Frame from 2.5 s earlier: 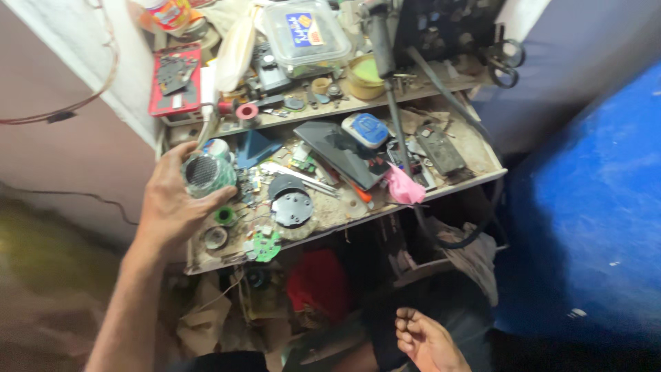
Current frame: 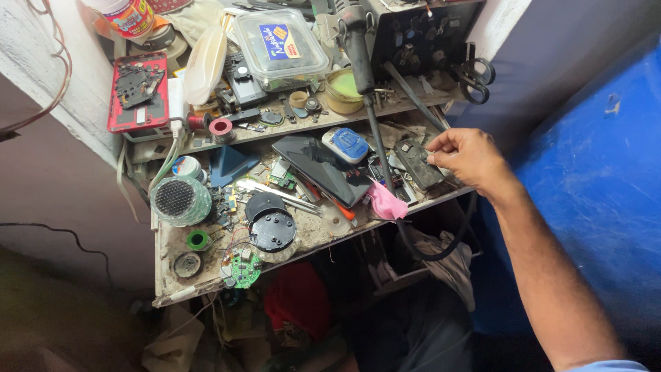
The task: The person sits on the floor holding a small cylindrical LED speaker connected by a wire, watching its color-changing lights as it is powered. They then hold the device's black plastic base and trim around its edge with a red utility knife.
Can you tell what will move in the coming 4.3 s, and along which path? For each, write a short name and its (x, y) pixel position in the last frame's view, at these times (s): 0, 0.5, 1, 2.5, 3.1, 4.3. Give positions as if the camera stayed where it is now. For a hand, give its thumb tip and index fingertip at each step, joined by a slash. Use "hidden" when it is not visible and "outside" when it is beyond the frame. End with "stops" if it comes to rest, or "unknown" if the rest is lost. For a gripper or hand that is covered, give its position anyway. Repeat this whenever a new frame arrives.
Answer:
black smartphone: (322, 168) (322, 168) (322, 168) (326, 176) (441, 277) outside
small SIM card tray: hidden hidden hidden (483, 296) (503, 293) outside
right hand: (429, 156)/(429, 147) (401, 148)/(410, 139) (401, 149)/(409, 147) (483, 286)/(483, 287) (507, 293)/(509, 289) outside

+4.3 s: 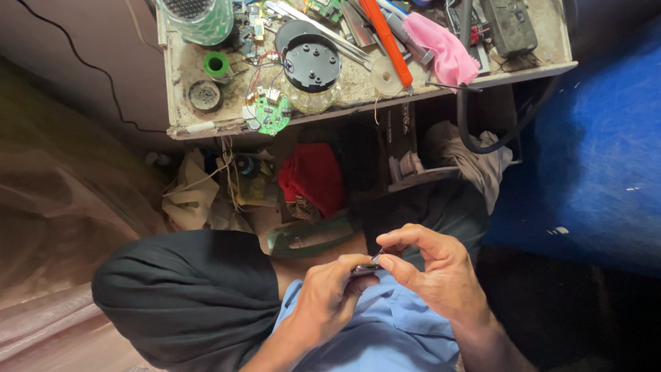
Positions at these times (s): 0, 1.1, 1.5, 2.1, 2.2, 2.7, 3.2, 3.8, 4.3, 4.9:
black smartphone: (364, 269) (288, 274) (261, 293) (263, 291) (265, 289) (268, 290) (267, 290) (311, 262) (370, 236) (367, 236)
small SIM card tray: (376, 258) (341, 264) (315, 271) (311, 270) (312, 268) (312, 265) hidden hidden hidden hidden
left hand: (372, 281)/(368, 260) (324, 276)/(328, 247) (301, 283)/(299, 255) (285, 279)/(274, 244) (286, 279)/(272, 243) (294, 286)/(266, 241) (299, 281)/(264, 241) (299, 323)/(296, 260) outside outside
right hand: (383, 266)/(381, 248) (346, 258)/(344, 252) (316, 263)/(319, 261) (320, 272)/(316, 266) (320, 272)/(317, 266) (319, 271)/(318, 264) (310, 289)/(307, 272) (325, 270)/(315, 264) (400, 254)/(382, 232) (403, 256)/(383, 232)

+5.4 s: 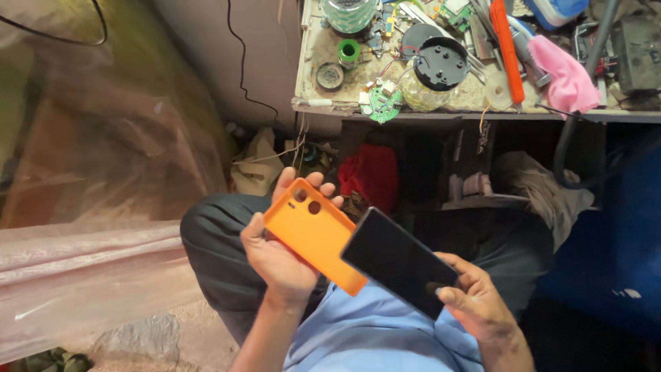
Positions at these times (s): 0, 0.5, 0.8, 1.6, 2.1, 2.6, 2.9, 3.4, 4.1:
small cylindrical LED speaker: (348, 14) (348, 14) (348, 14) (348, 14) (348, 14) (348, 14) (348, 14) (348, 14) outside
black smartphone: (400, 262) (358, 247) (361, 251) (358, 265) (354, 253) (379, 252) hidden hidden hidden
orange phone case: (315, 236) (340, 240) (349, 241) (361, 257) (356, 250) (379, 248) (480, 306) hidden hidden
left hand: (256, 211)/(291, 167) (293, 216)/(324, 186) (317, 218)/(326, 190) (330, 229)/(338, 230) (324, 221)/(331, 219) (344, 239)/(337, 214) (338, 337)/(350, 310) (321, 309)/(334, 285) (360, 17)/outside
right hand: (442, 292)/(426, 256) (386, 285)/(390, 242) (386, 288)/(401, 242) (401, 278)/(386, 271) (381, 291)/(375, 277) (394, 268)/(383, 254) (449, 289)/(428, 261) (446, 304)/(423, 279) (458, 315)/(434, 296)

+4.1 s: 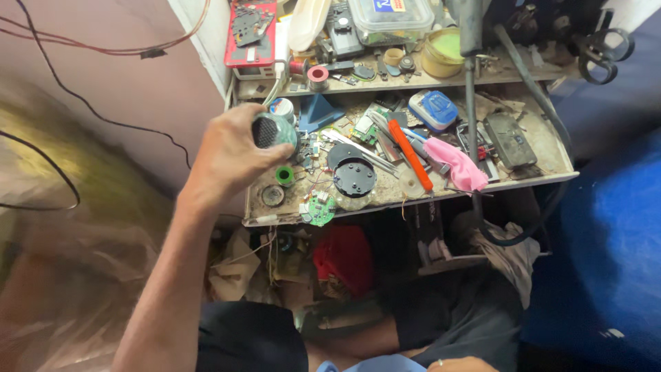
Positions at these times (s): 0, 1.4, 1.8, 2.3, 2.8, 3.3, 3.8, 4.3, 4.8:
small cylindrical LED speaker: (273, 134) (371, 337) (372, 337) (427, 351) (429, 370) (391, 361) (385, 354) (381, 355) (378, 353)
red utility knife: (410, 155) (410, 155) (435, 127) (519, 363) outside outside outside outside (442, 371)
left hand: (287, 150)/(268, 116) (383, 370)/(371, 310) outside/(372, 305) outside/(432, 323) outside/(436, 346) outside/(395, 331) outside/(386, 325) outside/(381, 324) outside/(379, 322)
right hand: outside (436, 203)/(440, 187) (436, 166)/(444, 154) (484, 353)/(477, 336) outside/(475, 359) (443, 371)/(433, 351) (419, 371)/(415, 355) (422, 369)/(414, 351) (423, 362)/(413, 349)

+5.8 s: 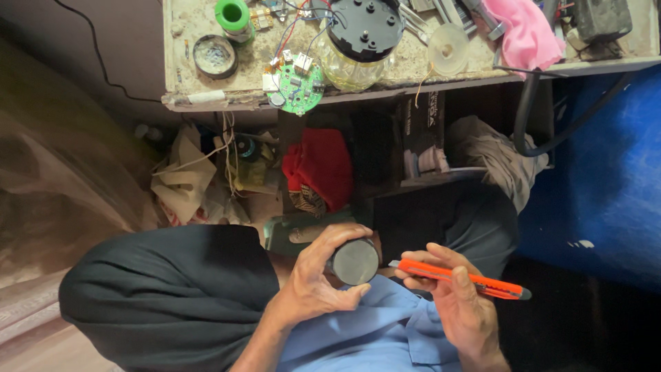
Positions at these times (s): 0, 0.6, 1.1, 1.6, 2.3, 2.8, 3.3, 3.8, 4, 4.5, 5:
small cylindrical LED speaker: (354, 261) (358, 272) (356, 272) (354, 270) (356, 270) (354, 272) (352, 271) (352, 273) (351, 273) (351, 276) (356, 277)
red utility knife: (462, 279) (447, 278) (451, 274) (456, 286) (442, 316) (450, 265) (449, 282) (448, 265) (447, 291) (423, 333) (452, 290)
left hand: (364, 289)/(363, 232) (365, 304)/(356, 233) (356, 302)/(363, 240) (356, 300)/(361, 238) (357, 299)/(360, 239) (356, 302)/(360, 241) (351, 301)/(356, 239) (352, 302)/(358, 242) (352, 303)/(356, 241) (356, 309)/(359, 243) (356, 310)/(362, 246)
right hand: (461, 269)/(431, 243) (436, 280)/(420, 257) (421, 273)/(415, 253) (407, 267)/(404, 255) (388, 274)/(391, 264) (403, 259)/(397, 251) (400, 265)/(396, 255) (399, 261)/(394, 254) (392, 274)/(391, 266) (378, 286)/(381, 283) (403, 273)/(399, 262)

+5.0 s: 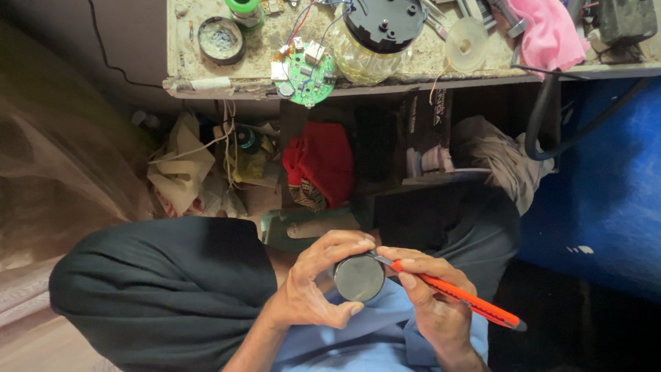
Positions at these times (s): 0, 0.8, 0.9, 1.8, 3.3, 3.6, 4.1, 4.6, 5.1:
small cylindrical LED speaker: (358, 277) (357, 282) (357, 282) (358, 277) (335, 272) (335, 273) (341, 269) (348, 264) (350, 264)
red utility knife: (455, 293) (454, 275) (453, 273) (459, 296) (464, 275) (463, 276) (452, 281) (451, 287) (447, 283)
left hand: (357, 310)/(366, 245) (360, 313)/(352, 233) (360, 312)/(353, 233) (359, 313)/(359, 245) (296, 272)/(346, 232) (301, 275)/(348, 235) (319, 286)/(350, 236) (351, 295)/(351, 235) (358, 294)/(351, 237)
right hand: (406, 274)/(403, 262) (403, 274)/(397, 263) (403, 274)/(397, 263) (406, 275)/(401, 266) (422, 261)/(415, 248) (420, 261)/(413, 249) (400, 271)/(394, 256) (398, 265)/(393, 248) (397, 264)/(391, 251)

